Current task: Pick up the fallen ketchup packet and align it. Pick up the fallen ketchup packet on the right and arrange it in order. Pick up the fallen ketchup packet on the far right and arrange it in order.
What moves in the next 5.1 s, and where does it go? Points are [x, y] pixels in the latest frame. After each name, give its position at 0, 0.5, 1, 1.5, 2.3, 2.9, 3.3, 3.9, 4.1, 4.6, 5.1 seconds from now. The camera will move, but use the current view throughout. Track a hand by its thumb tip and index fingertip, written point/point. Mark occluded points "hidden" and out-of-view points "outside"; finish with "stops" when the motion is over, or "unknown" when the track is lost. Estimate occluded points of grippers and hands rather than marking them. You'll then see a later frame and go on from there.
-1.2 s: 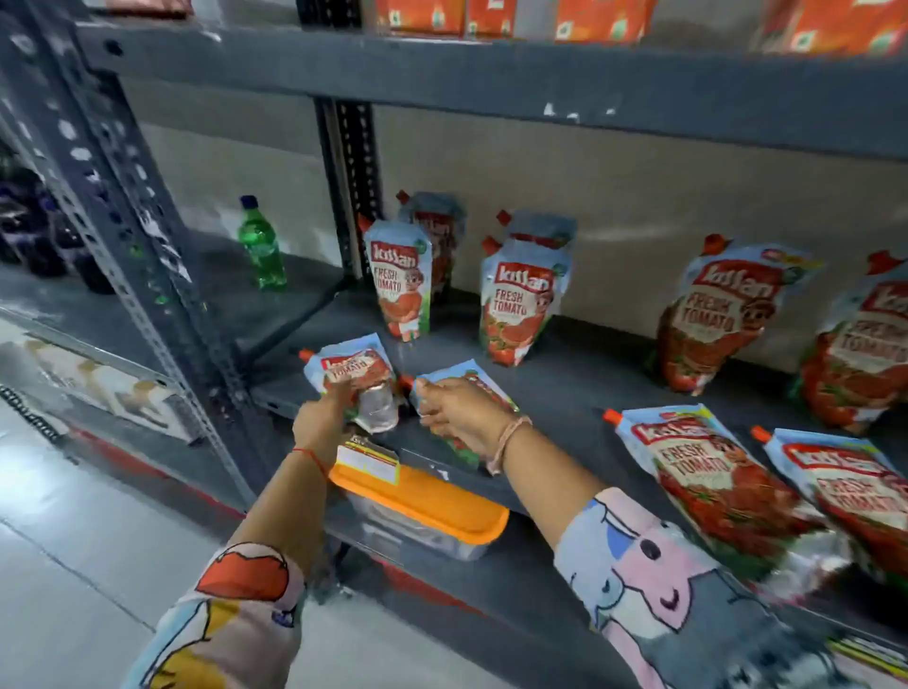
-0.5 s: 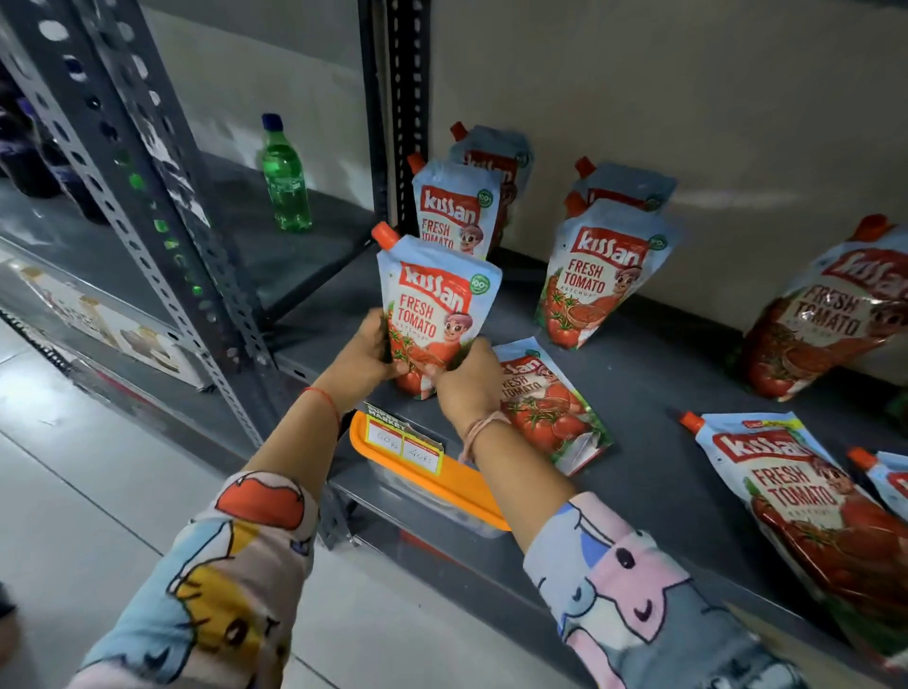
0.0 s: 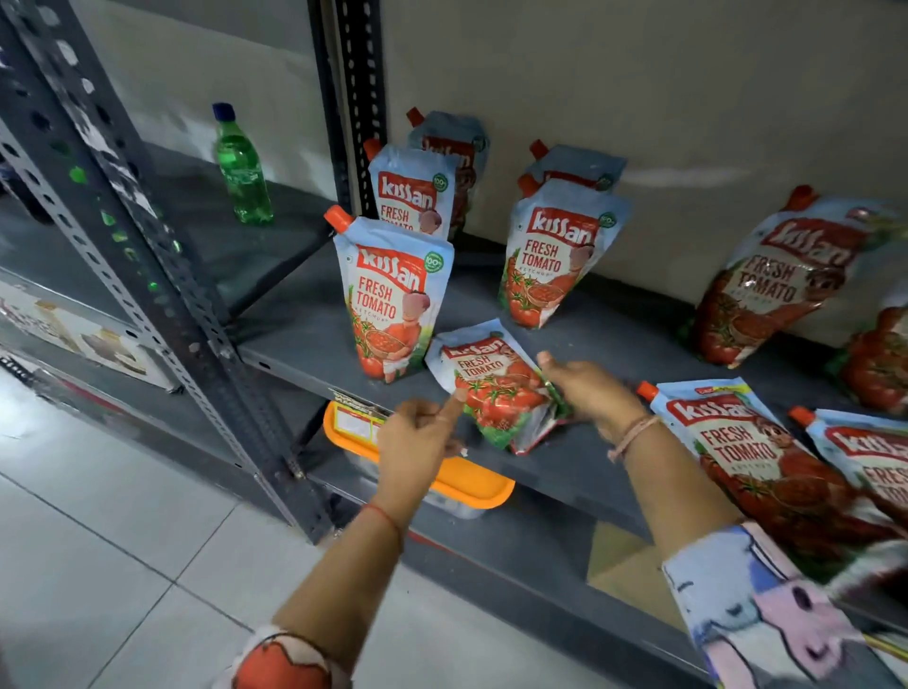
small Kissan ketchup pouch: [495, 384] [538, 337] [493, 340] stops
large Kissan ketchup pouch: [745, 462] [745, 462] [745, 462] [747, 470] [811, 431] [867, 446] stops
large Kissan ketchup pouch: [868, 462] [868, 462] [868, 462] [868, 462] [868, 462] [868, 462] outside outside outside stops
left hand: [459, 392]/[443, 421] [504, 404]/[491, 368] [483, 424]/[456, 386] [823, 510]/[785, 505] [763, 522]/[760, 432] outside outside outside outside outside outside
right hand: [537, 357]/[535, 392] [523, 401]/[540, 378] [514, 425]/[580, 374] [844, 473]/[810, 487] [787, 514]/[827, 459] outside outside outside outside outside outside

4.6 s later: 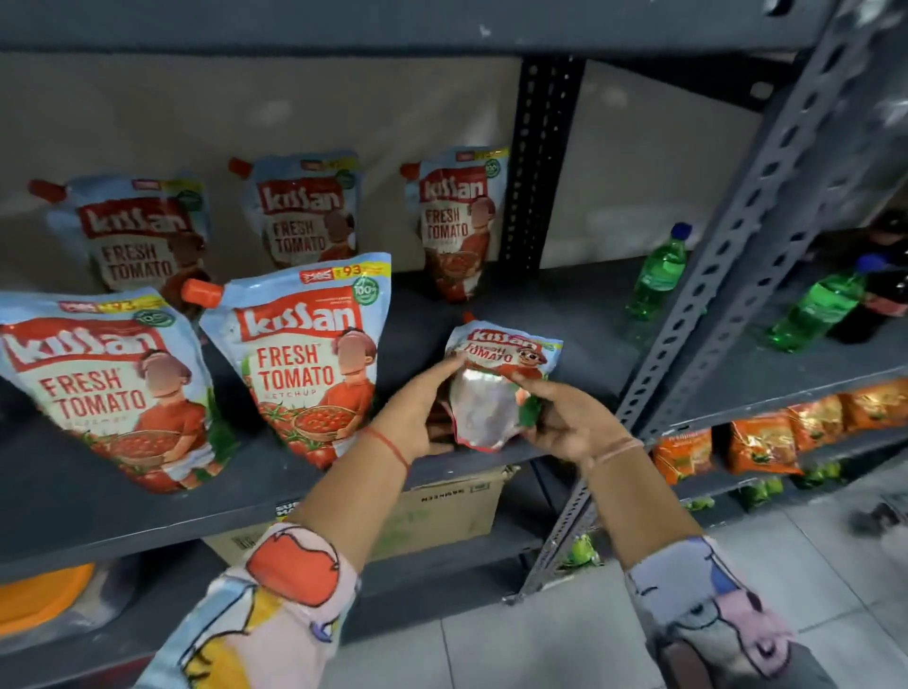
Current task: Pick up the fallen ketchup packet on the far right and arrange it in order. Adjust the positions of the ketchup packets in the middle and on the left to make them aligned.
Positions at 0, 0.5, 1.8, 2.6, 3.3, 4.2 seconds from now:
large Kissan ketchup pouch: [305, 358] [305, 358] [315, 362] [373, 363] stops
large Kissan ketchup pouch: [495, 384] [465, 334] [538, 332] [538, 332] [538, 332] hidden
left hand: [469, 353]/[474, 380] [458, 423]/[420, 353] [327, 470]/[270, 404] [155, 500]/[81, 483] [155, 495]/[112, 429] outside
right hand: [508, 382]/[502, 381] [479, 406]/[489, 345] [317, 460]/[346, 382] [251, 507]/[284, 458] [138, 495]/[172, 422] outside

